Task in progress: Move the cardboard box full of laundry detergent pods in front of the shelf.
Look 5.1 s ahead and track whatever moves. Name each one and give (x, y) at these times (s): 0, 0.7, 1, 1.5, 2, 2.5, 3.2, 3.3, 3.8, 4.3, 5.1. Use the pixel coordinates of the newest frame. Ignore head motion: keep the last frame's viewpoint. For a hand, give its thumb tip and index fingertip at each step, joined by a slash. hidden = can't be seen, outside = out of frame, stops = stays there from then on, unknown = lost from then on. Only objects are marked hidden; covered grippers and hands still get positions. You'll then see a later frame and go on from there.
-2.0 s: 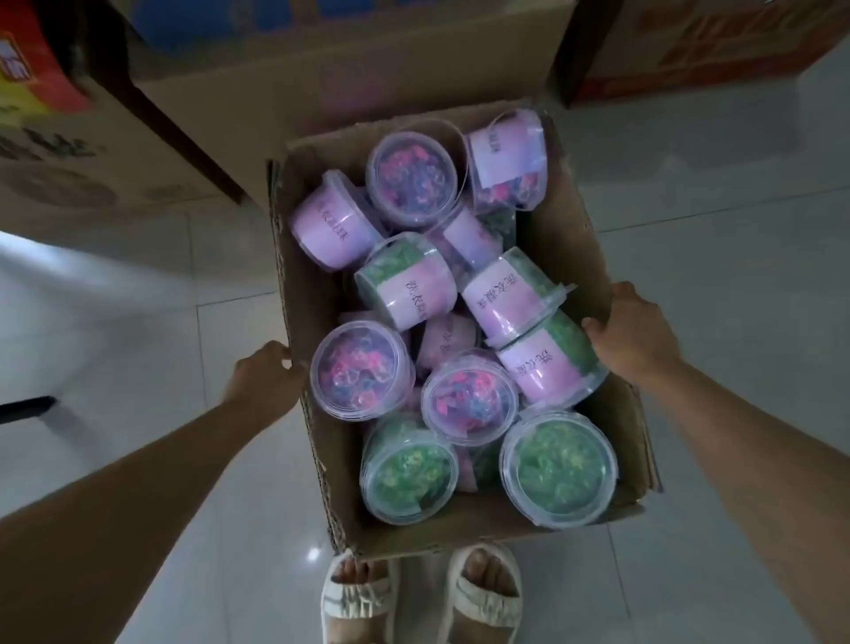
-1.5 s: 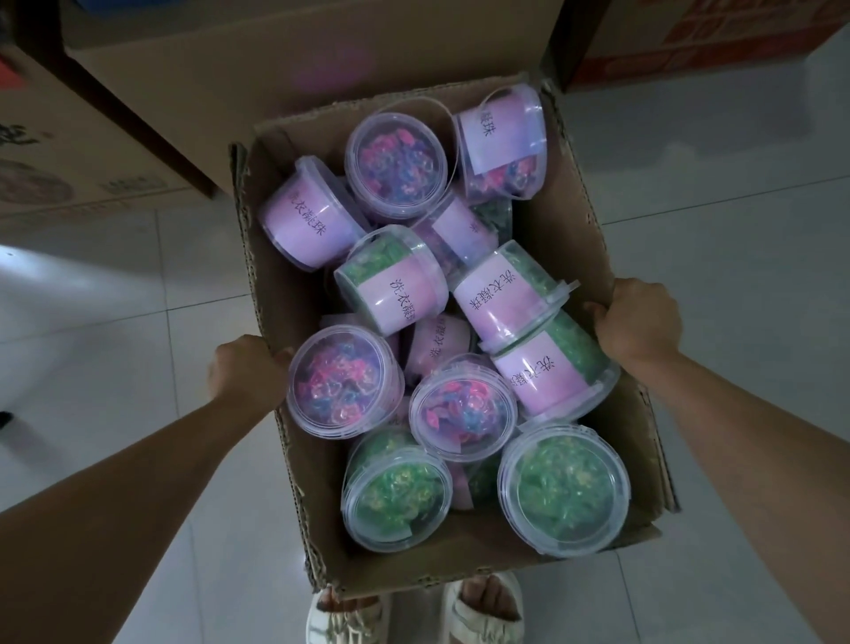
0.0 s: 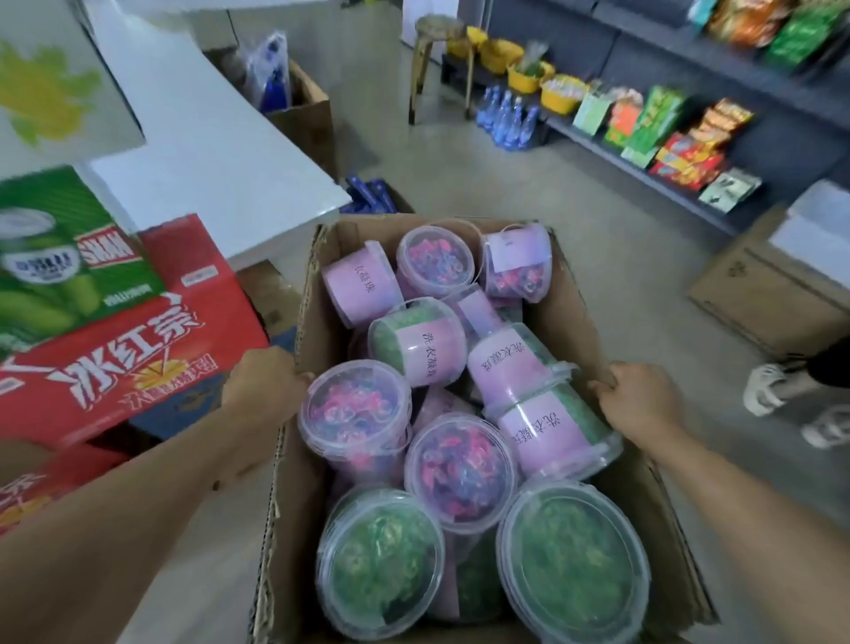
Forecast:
open cardboard box: (465, 438) (661, 250) (698, 192) (735, 102) (754, 62) (729, 32) (722, 5) (720, 6) (678, 9) (656, 19) (607, 87)
left hand: (307, 369)/(285, 386) (515, 179)/(491, 198) (563, 134)/(541, 144) (627, 64)/(607, 71) (659, 35)/(640, 48) (648, 10)/(635, 18) outside/(639, 8) (649, 1)/(638, 9) (619, 10)/(611, 17) (603, 26)/(598, 33) (564, 100)/(563, 105)
right hand: (595, 379)/(617, 400) (769, 231)/(786, 244) (800, 181)/(819, 189) (828, 106)/(838, 112) (826, 56)/(832, 64) (787, 26)/(790, 32) outside outside (701, 4)/(707, 6) (672, 18)/(678, 20) (622, 88)/(627, 89)

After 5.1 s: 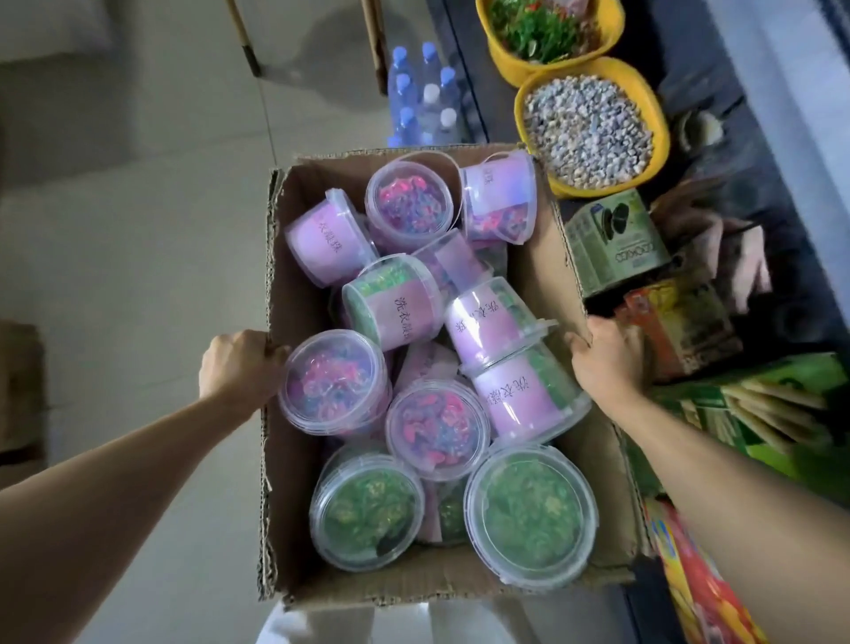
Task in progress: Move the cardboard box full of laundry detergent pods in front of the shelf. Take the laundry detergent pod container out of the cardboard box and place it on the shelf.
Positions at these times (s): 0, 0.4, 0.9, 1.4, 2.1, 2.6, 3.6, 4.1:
open cardboard box: (438, 374) (430, 354) (432, 337) (443, 327) (439, 333) stops
tub of pink and blue pods: (333, 382) (333, 382) (333, 382) (333, 382) (333, 382) (405, 353) (437, 353) hidden
tub of green pods: (531, 515) (531, 515) (531, 515) (531, 515) (531, 515) (516, 420) (530, 389) (833, 273)
left hand: (281, 344)/(270, 361) (322, 336)/(309, 348) (345, 336)/(336, 350) (361, 335)/(355, 352) (373, 362)/(366, 348) (390, 360)/(388, 328) (415, 329)/(406, 318) outside
right hand: (572, 336)/(584, 348) (529, 335)/(540, 342) (518, 326)/(529, 332) (529, 310)/(539, 311) (530, 358)/(541, 339) (508, 410)/(541, 386) (559, 398)/(561, 394) unknown

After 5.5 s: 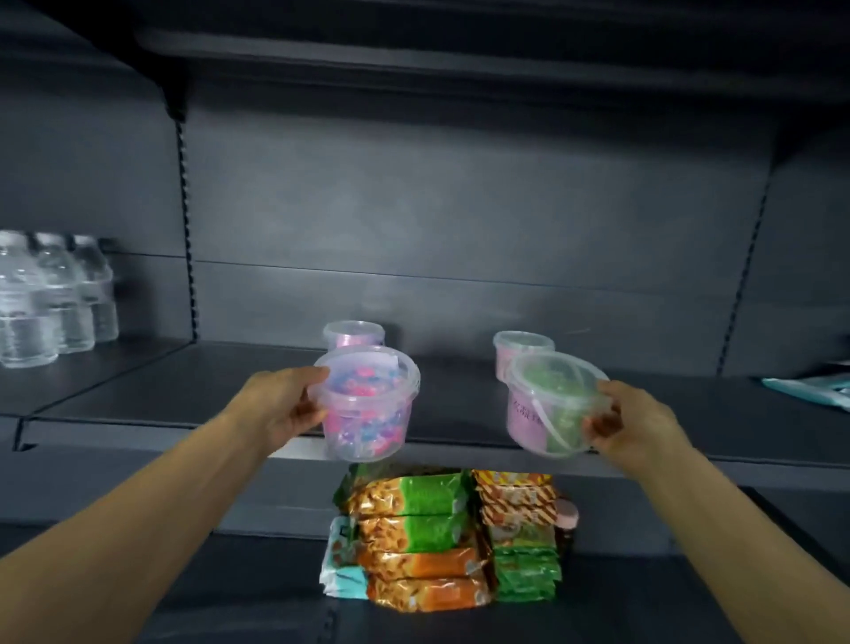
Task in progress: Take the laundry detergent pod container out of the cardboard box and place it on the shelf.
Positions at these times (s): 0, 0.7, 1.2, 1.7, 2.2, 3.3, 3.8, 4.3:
tub of pink and blue pods: (367, 402) (432, 362) (433, 349) stops
tub of green pods: (555, 404) (599, 364) (588, 359) stops
left hand: (329, 379)/(328, 381) (421, 342)/(407, 348) (421, 362)/(404, 344) (274, 482)/(278, 439) outside outside outside outside
right hand: (588, 384)/(595, 394) (608, 351)/(619, 362) (544, 362)/(553, 350) (349, 510)/(353, 456) outside outside outside outside

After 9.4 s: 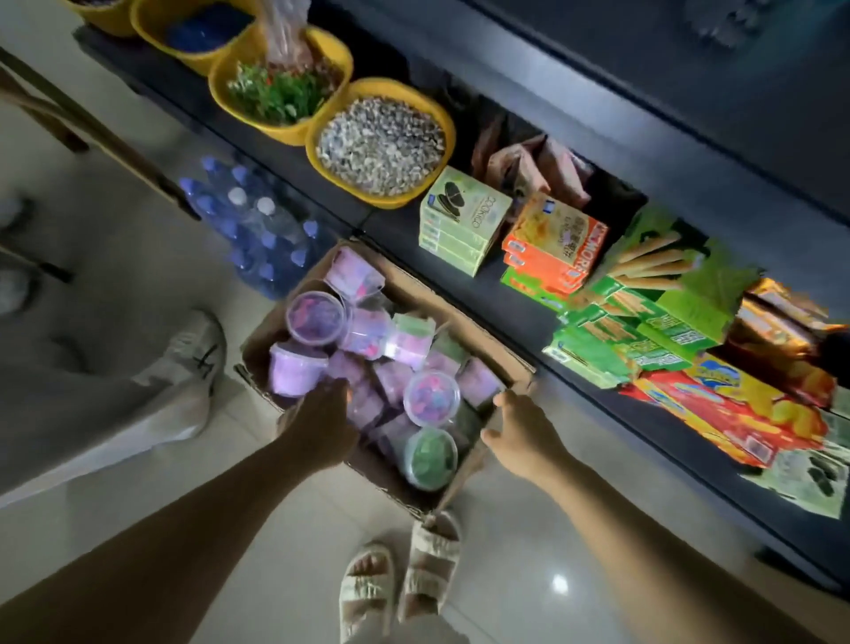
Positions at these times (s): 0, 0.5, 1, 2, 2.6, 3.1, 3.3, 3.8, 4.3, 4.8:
left hand: (350, 422)/(344, 394) (434, 362)/(407, 327) (414, 336)/(386, 314) unknown
right hand: (482, 425)/(495, 399) (447, 404)/(466, 383) (436, 395)/(445, 389) unknown

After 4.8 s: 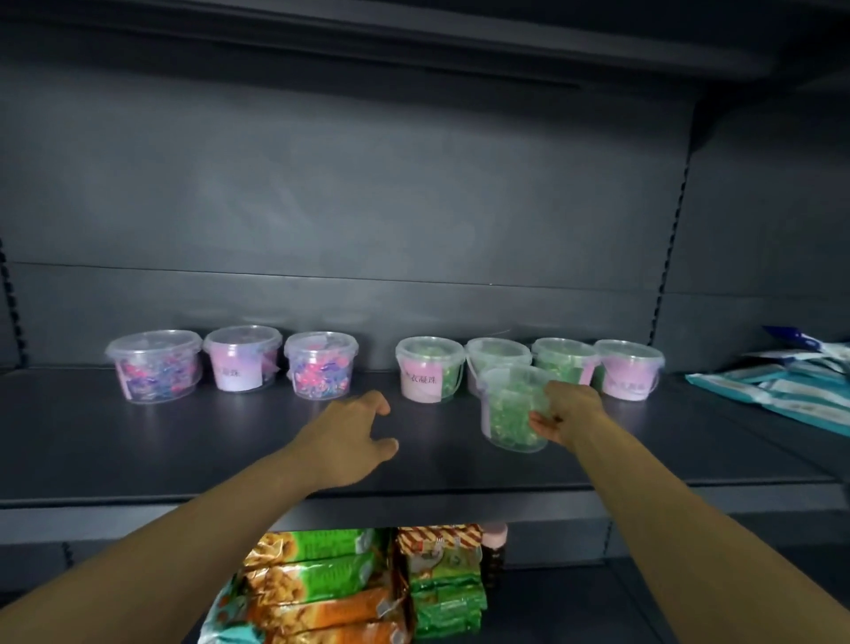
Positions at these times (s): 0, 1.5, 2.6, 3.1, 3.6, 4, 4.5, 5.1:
tub of green pods: (518, 408) hidden hidden hidden hidden hidden (267, 506) hidden
tub of pink and blue pods: outside outside outside outside outside outside outside (15, 417)
tub of pink and blue pods: outside outside outside outside outside outside outside (138, 393)
left hand: (397, 438)/(388, 404) outside outside outside outside outside outside outside
right hand: (539, 390)/(541, 390) outside outside outside outside outside outside (154, 480)/(161, 371)

